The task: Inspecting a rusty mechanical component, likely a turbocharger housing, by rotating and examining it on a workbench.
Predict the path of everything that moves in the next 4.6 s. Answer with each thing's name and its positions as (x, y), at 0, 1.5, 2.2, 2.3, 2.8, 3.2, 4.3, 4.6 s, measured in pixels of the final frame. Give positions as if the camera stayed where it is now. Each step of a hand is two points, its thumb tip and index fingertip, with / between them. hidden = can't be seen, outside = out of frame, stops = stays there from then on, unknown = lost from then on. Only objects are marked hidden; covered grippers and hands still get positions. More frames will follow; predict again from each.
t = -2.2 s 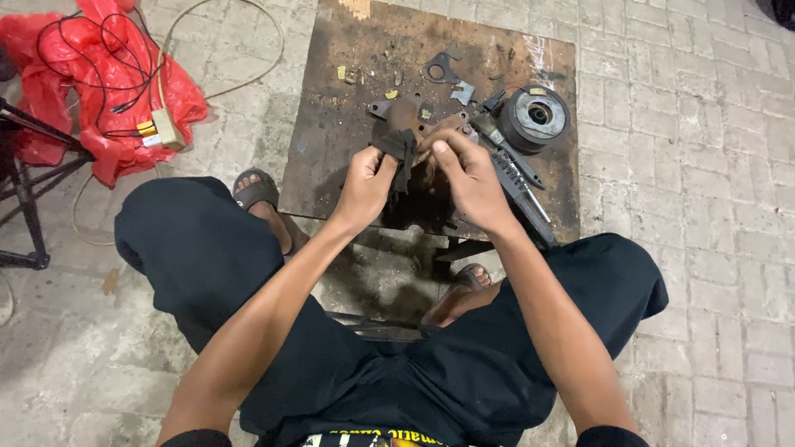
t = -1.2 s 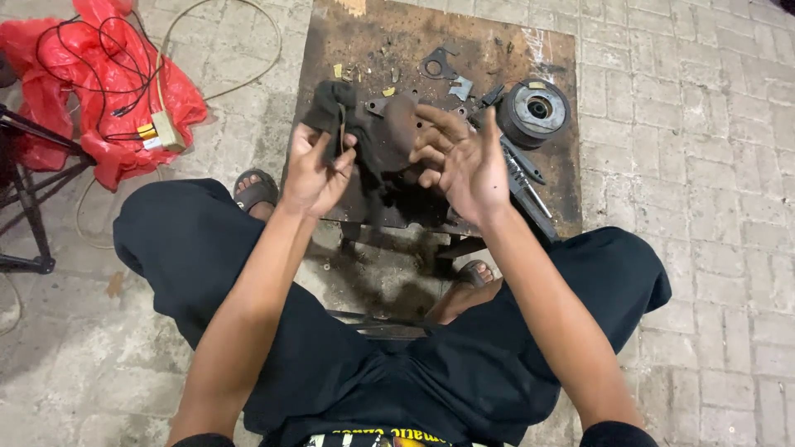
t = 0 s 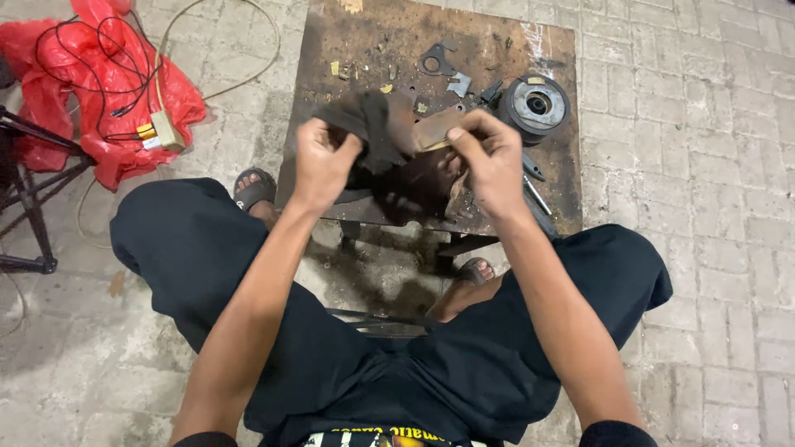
black abrasive cloth: (360, 139) (370, 171) (374, 157) (377, 158) (364, 153) (362, 159) (350, 158) (346, 144)
small brown sandpaper piece: (436, 130) (410, 155) (409, 152) (412, 151) (484, 112) (475, 117) (494, 138) (471, 143)
left hand: (359, 133)/(368, 126) (385, 140)/(385, 165) (380, 161)/(394, 150) (377, 163)/(391, 151) (379, 151)/(388, 142) (364, 128)/(359, 150) (325, 120)/(303, 160) (387, 123)/(374, 126)
right hand: (451, 130)/(447, 139) (406, 166)/(410, 161) (410, 153)/(409, 141) (404, 156)/(408, 148) (485, 113)/(478, 111) (483, 112)/(477, 108) (499, 138)/(498, 124) (476, 143)/(472, 129)

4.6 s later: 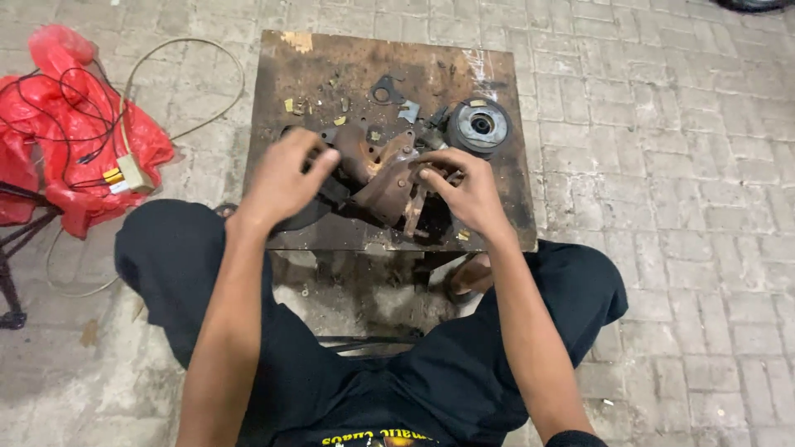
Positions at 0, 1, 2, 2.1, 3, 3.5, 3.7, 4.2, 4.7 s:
small brown sandpaper piece: (417, 169) (406, 165) (407, 169) (408, 171) (411, 163) (415, 159) (411, 165) (419, 151) (427, 163)
left hand: (336, 157)/(326, 160) (393, 209)/(373, 184) stops
right hand: (422, 169)/(416, 156) (387, 175)/(416, 172) (410, 178)/(411, 170) (410, 181)/(414, 171) (407, 170)/(415, 148) (410, 167)/(412, 142) (400, 176)/(406, 143) (418, 154)/(410, 137) (421, 170)/(428, 155)

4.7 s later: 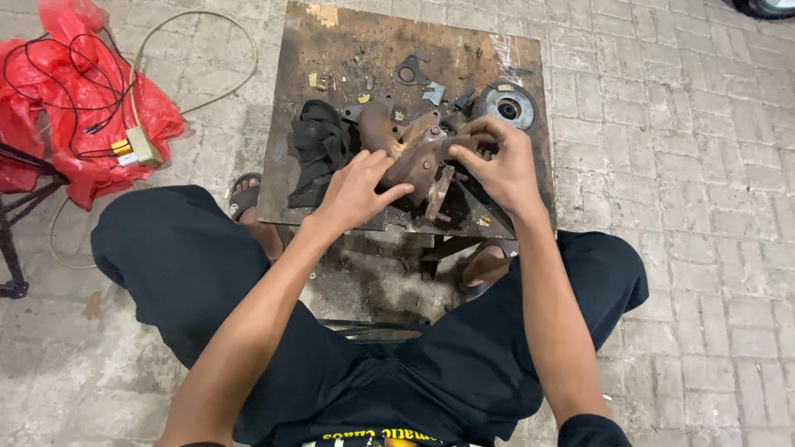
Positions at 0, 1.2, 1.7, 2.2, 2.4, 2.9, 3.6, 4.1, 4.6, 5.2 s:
small brown sandpaper piece: (457, 142) (446, 145) (442, 128) (426, 134) (432, 133) (406, 143) (426, 138) (424, 137) (445, 125) (438, 132)
right hand: (451, 149)/(459, 133) (445, 151)/(449, 145) (440, 141)/(442, 129) (427, 158)/(426, 118) (424, 157)/(430, 119) (401, 180)/(404, 122) (417, 158)/(422, 114) (413, 160)/(422, 119) (436, 150)/(446, 108) (430, 145)/(436, 111)

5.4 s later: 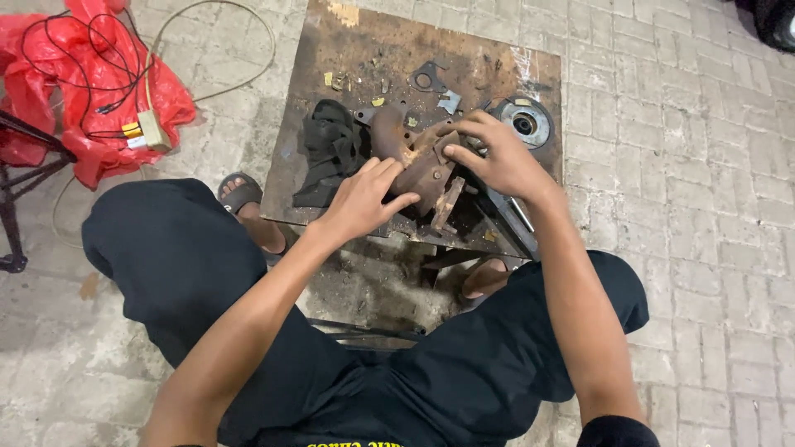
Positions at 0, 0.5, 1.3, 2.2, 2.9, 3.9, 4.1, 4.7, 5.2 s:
small brown sandpaper piece: (447, 143) (426, 152) (413, 162) (461, 154) (457, 163) (456, 176) (453, 163) (453, 152) (453, 174)
left hand: (418, 197)/(403, 175) (415, 196)/(403, 175) (413, 198)/(399, 175) (421, 187)/(403, 182) (429, 181)/(419, 163) (427, 200)/(417, 175) stops
right hand: (445, 147)/(442, 131) (412, 177)/(422, 132) (404, 184)/(409, 143) (458, 169)/(464, 152) (449, 177)/(455, 139) (447, 190)/(460, 141) (446, 173)/(466, 153) (452, 155)/(455, 133) (445, 189)/(454, 151)

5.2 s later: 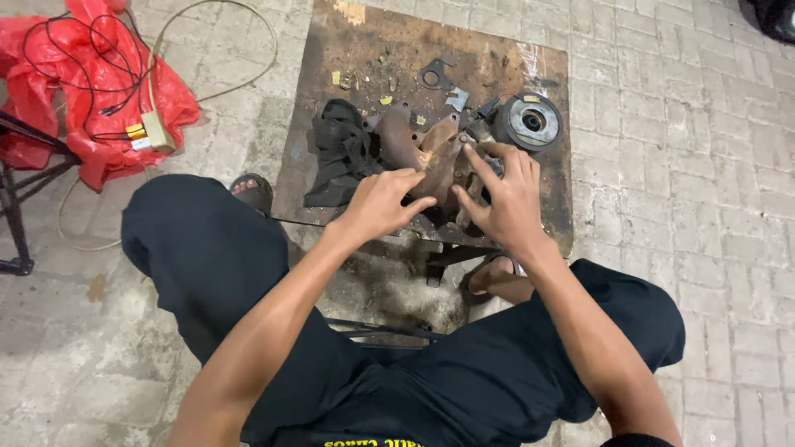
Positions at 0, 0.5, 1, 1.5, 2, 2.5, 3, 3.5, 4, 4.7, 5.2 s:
small brown sandpaper piece: (465, 171) (463, 163) (453, 185) (448, 180) (449, 184) (443, 191) (450, 185) (438, 201) (445, 193) (448, 189) (458, 176)
left hand: (433, 198)/(424, 175) (436, 196)/(425, 172) (436, 196)/(426, 172) (435, 197)/(427, 173) (434, 197)/(425, 172) (430, 195)/(425, 172) (431, 199)/(426, 176) (426, 202)/(424, 180) (420, 200)/(425, 180) stops
right hand: (456, 187)/(465, 149) (462, 171)/(465, 151) (460, 194)/(453, 175) (455, 184)/(451, 181) (457, 194)/(452, 188) (459, 210)/(446, 192) (454, 199)/(448, 193) (445, 219)/(435, 216) (458, 209)/(448, 201) (459, 210)/(446, 202) (470, 197)/(454, 188)

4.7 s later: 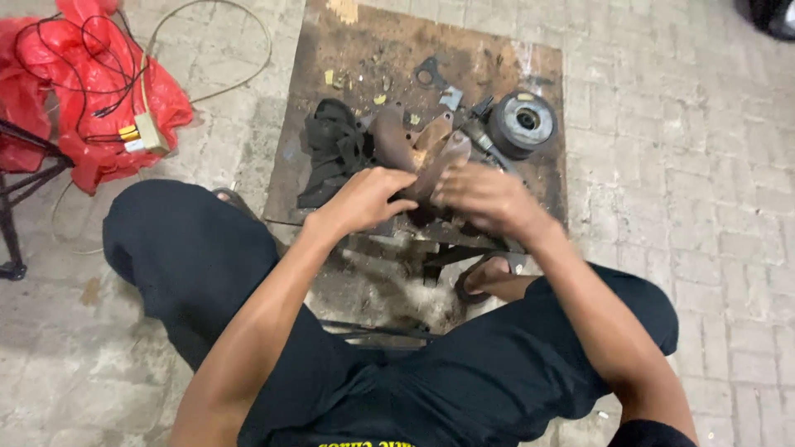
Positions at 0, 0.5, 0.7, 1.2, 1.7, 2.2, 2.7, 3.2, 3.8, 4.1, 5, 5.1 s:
small brown sandpaper piece: (441, 186) (451, 174) (441, 186) (448, 181) (481, 169) (465, 161) (471, 169) (465, 182) (462, 183) (462, 184) (462, 173) (463, 172)
right hand: (452, 208)/(439, 200) (463, 195)/(448, 185) (451, 213)/(431, 203) (462, 188)/(446, 179) (491, 174)/(476, 155) (456, 174)/(461, 156) (458, 173)/(468, 170) (444, 179)/(464, 200) (442, 182)/(465, 203) (443, 182)/(468, 205) (441, 171)/(464, 193) (444, 173)/(466, 193)

